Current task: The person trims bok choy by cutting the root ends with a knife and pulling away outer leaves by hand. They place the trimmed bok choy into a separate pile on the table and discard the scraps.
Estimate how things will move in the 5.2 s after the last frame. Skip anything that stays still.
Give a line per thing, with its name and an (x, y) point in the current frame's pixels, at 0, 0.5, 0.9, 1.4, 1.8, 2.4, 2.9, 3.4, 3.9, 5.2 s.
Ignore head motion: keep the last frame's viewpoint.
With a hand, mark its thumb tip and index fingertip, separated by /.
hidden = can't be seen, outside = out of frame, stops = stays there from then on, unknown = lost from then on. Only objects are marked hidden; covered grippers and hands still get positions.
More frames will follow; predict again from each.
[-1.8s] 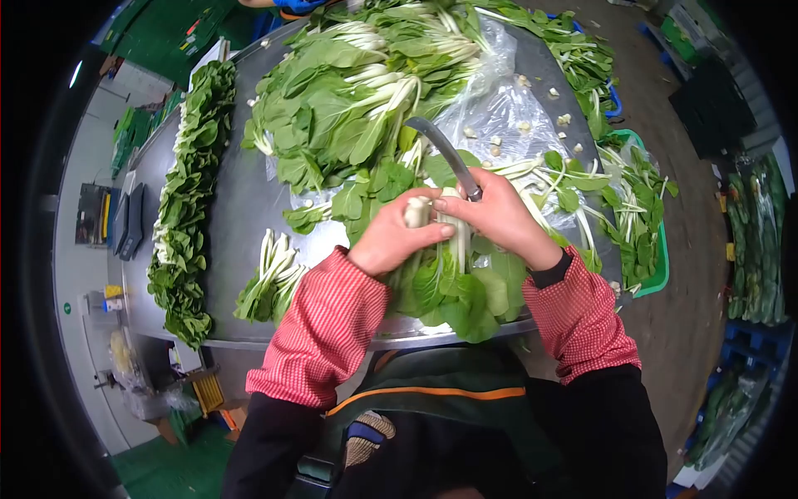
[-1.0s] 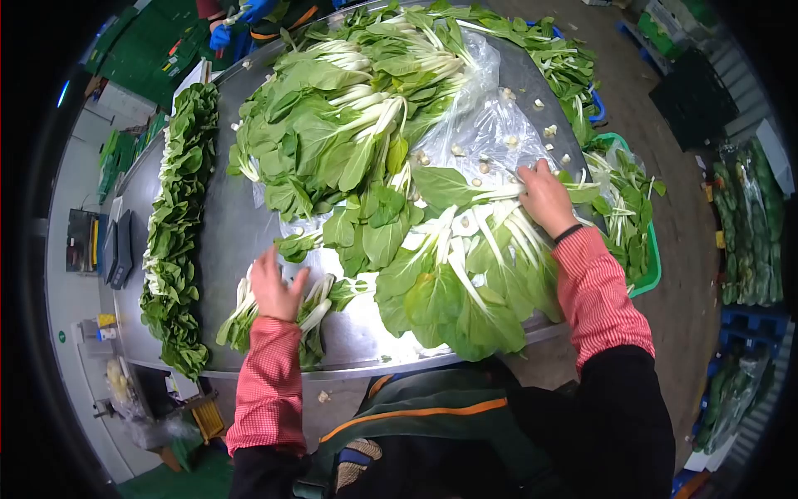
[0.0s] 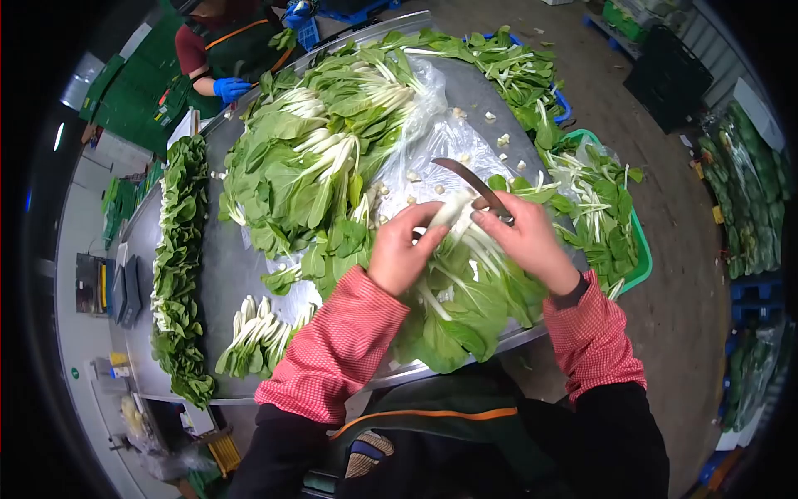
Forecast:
curved knife: (478, 185) (487, 192) (426, 222) (389, 241) (402, 219) (406, 241) (315, 242) (340, 153) (352, 243) (364, 192)
bok choy head: (446, 237) (439, 282) (338, 292) (344, 295) (368, 278) (370, 299) (306, 305) (253, 301) (291, 286) (232, 332)
left hand: (445, 230)/(441, 209) (442, 247)/(445, 228) (326, 250)/(346, 254) (364, 277)/(359, 277) (398, 262)/(397, 249) (400, 289)/(396, 285) (331, 284)/(346, 271) (273, 274)/(280, 269) (328, 265)/(334, 258) (263, 313)/(246, 297)
right hand: (476, 218)/(482, 208) (481, 224)/(482, 221) (434, 247)/(441, 237) (412, 242)/(404, 235) (425, 238)/(428, 227) (412, 281)/(420, 279) (324, 262)/(334, 271) (332, 182)/(346, 171) (361, 258)/(366, 252) (365, 209)/(379, 208)

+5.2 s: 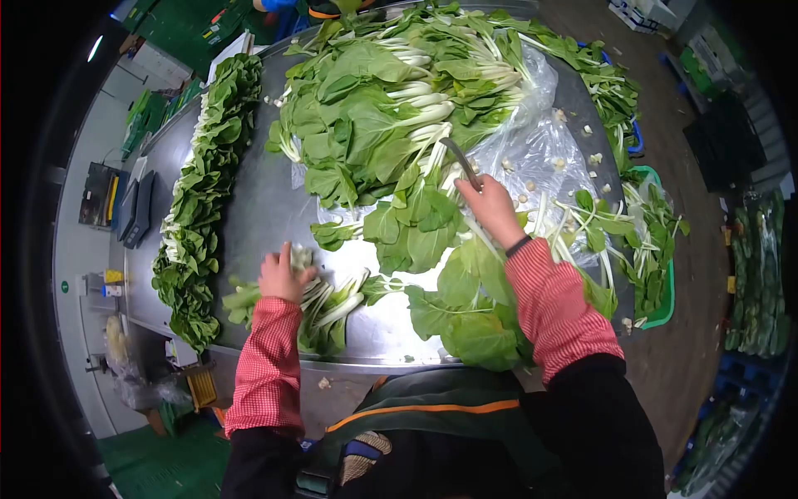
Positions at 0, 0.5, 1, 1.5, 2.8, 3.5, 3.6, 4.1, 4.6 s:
curved knife: (464, 166) (507, 188) (536, 221) (513, 209) (494, 195) (499, 226) (500, 231) (407, 183) (424, 205)
bok choy head: (430, 206) (428, 207) (462, 198) (484, 261) (462, 255) (473, 277) (450, 267) (383, 285) (391, 265)
left hand: (306, 268)/(289, 245) (422, 198)/(418, 180) (463, 177)/(458, 171) (484, 262)/(482, 233) (465, 251)/(463, 228) (483, 277)/(471, 262) (462, 269)/(450, 255) (396, 261)/(399, 253) (416, 262)/(409, 252)
right hand: (463, 185)/(473, 188) (514, 214)/(523, 208) (532, 242)/(532, 241) (503, 244)/(502, 241) (489, 233)/(487, 217) (492, 265)/(498, 265) (496, 274)/(501, 275) (430, 191)/(426, 184) (444, 225)/(440, 206)

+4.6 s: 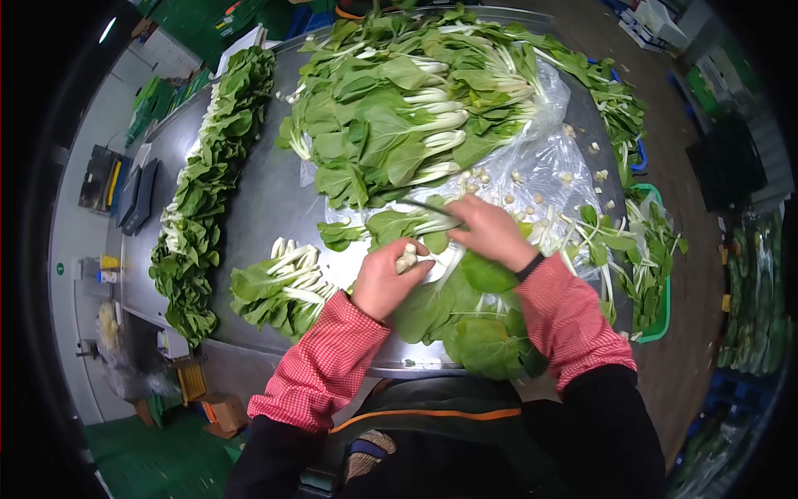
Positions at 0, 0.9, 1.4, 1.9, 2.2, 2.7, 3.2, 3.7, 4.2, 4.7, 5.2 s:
curved knife: (436, 211) (461, 222) (476, 229) (436, 199) (428, 192) (449, 204) (499, 218) (444, 200) (436, 175) (467, 189) (510, 211)
bok choy head: (408, 268) (449, 288) (437, 280) (399, 293) (280, 274) (268, 280) hidden hidden hidden hidden hidden
bok choy head: (411, 225) (448, 285) (440, 289) (409, 294) (288, 277) hidden hidden hidden hidden hidden hidden
bok choy head: hidden (410, 229) (410, 229) (410, 229) (409, 227) (432, 264) (465, 290) (438, 273) (388, 290) (444, 262) (448, 290)
bok choy head: hidden hidden hidden hidden hidden (420, 178) (420, 178) (420, 178) (415, 189) (475, 250) (477, 294)
left hand: (428, 267)/(421, 257) (468, 277)/(463, 264) (440, 269)/(433, 258) (419, 285)/(419, 270) (303, 280)/(293, 256) (436, 270)/(429, 244) (466, 268)/(476, 265) (445, 266)/(446, 245) (398, 258)/(395, 261) (477, 260)/(470, 235) (482, 271)/(484, 265)
right hand: (456, 232)/(452, 213) (505, 253)/(511, 252) (472, 271)/(485, 276) (448, 219)/(448, 211) (457, 207)/(452, 195) (451, 251)/(448, 238) (493, 252)/(488, 255) (451, 225)/(452, 227) (456, 192)/(459, 184) (511, 236)/(516, 226) (500, 257)/(501, 255)

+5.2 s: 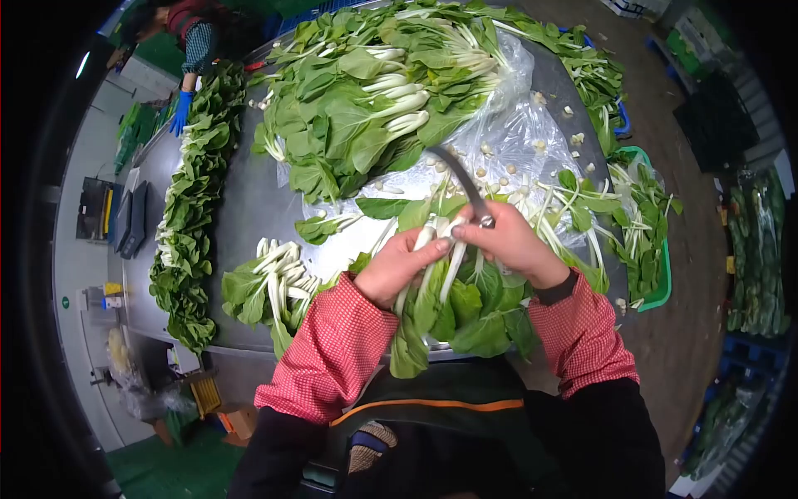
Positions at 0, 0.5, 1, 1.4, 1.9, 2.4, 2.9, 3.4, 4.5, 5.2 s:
curved knife: (464, 180) (429, 184) (417, 162) (409, 146) (514, 154) (509, 166) (505, 178) (461, 182) (363, 274) (360, 309)
bundle of trimmed bok choy: (272, 289) (272, 289) (272, 289) (272, 289) (272, 289) (272, 289) (272, 289) (272, 289) (272, 289) (286, 305)
bok choy head: (416, 268) (394, 270) (363, 286) (365, 230) (387, 212) (405, 235) (415, 239) (418, 257) (297, 329) (290, 334)
bok choy head: (441, 268) (411, 262) (370, 287) (371, 223) (399, 205) (416, 227) (427, 232) hidden hidden hidden
large bok choy head: (384, 135) (384, 135) (380, 131) (365, 145) (414, 227) (436, 236) (446, 253) (451, 274) (301, 328) (295, 335)
pile of loose bok choy leaves: (484, 306) (484, 306) (484, 306) (484, 306) (484, 306) (484, 306) (484, 306) (484, 306) (435, 288) (315, 305)
left hand: (444, 244)/(449, 239) (414, 249)/(419, 235) (358, 242)/(365, 236) (379, 227)/(374, 199) (416, 202)/(414, 186) (434, 228)/(425, 211) (445, 234)/(440, 222) (449, 231)/(450, 219) (332, 315)/(310, 284) (247, 263)/(234, 239)
right hand: (458, 228)/(463, 226) (439, 224)/(444, 221) (418, 127)/(418, 114) (422, 162)/(428, 148) (501, 166)/(505, 184) (503, 211)/(503, 208) (498, 211)/(505, 211) (456, 220)/(468, 221) (372, 296)/(372, 285) (346, 318)/(355, 328)

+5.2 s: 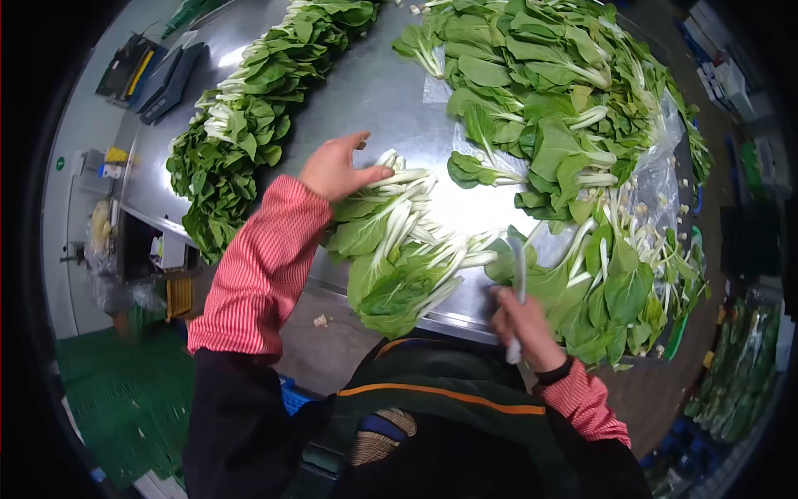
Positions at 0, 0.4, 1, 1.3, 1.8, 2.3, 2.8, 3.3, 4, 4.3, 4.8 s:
curved knife: (517, 284) (469, 272) (464, 189) (311, 27) (175, 62) (180, 60) (393, 143) (583, 252) (616, 165) (623, 183) (637, 249)
bundle of trimmed bok choy: (397, 243) (396, 249) (416, 238) (310, 114) (174, 87) (206, 95) (209, 82) (209, 82) hidden hidden hidden
pile of loose bok choy leaves: (596, 293) (596, 293) (596, 293) (596, 293) (596, 293) (596, 293) (596, 293) (641, 279) (661, 266) stops
bok choy head: hidden hidden hidden hidden hidden hidden hidden (571, 181) (573, 188) (577, 209) (590, 266)
left hand: (386, 174)/(366, 135) (403, 200)/(377, 179) (407, 225)/(401, 195) (263, 107)/(266, 87) (152, 94)/(160, 91) (191, 107)/(189, 121) (166, 106)/(170, 93) (465, 148)/(469, 142) (549, 178)/(552, 171) (584, 198)/(585, 180) (625, 258)/(624, 246)
right hand: (502, 290)/(494, 302) (455, 264)/(439, 294) (438, 214)/(432, 226) (288, 69)/(302, 81) (153, 77)/(168, 75) (184, 69)/(190, 61) (378, 165)/(407, 137) (588, 273)/(604, 248) (606, 176)/(624, 178) (604, 205)/(613, 186) (641, 260)/(643, 257)

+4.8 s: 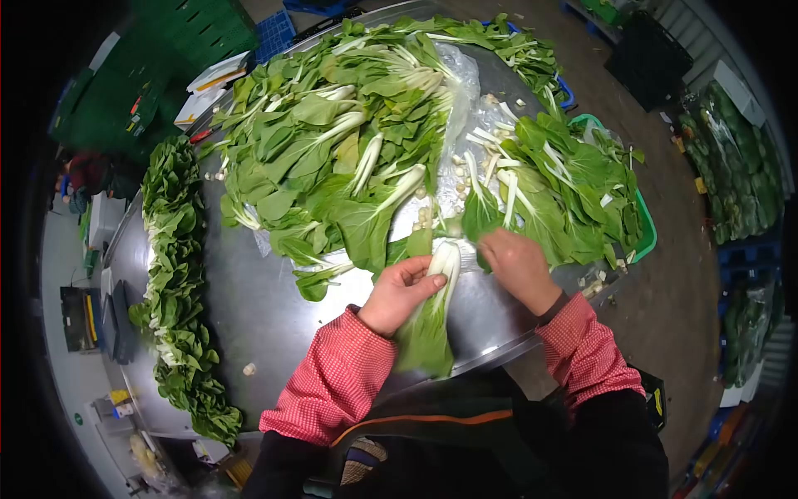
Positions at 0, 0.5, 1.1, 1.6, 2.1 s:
curved knife: (471, 245) (486, 216) (476, 195) (464, 175) (501, 204)
bok choy head: (434, 299) (442, 282) (390, 285) (413, 264) (419, 275)
bok choy head: (380, 212) (380, 212) (379, 216) (442, 232) (440, 263)
left hand: (442, 281)/(446, 262) (451, 274)/(434, 232) (407, 262)/(401, 256) (446, 242)/(436, 219) (457, 259)/(445, 234)
right hand: (484, 250)/(486, 243) (487, 254)/(493, 258) (424, 175)/(419, 171) (470, 205)/(465, 186) (495, 239)/(496, 228)

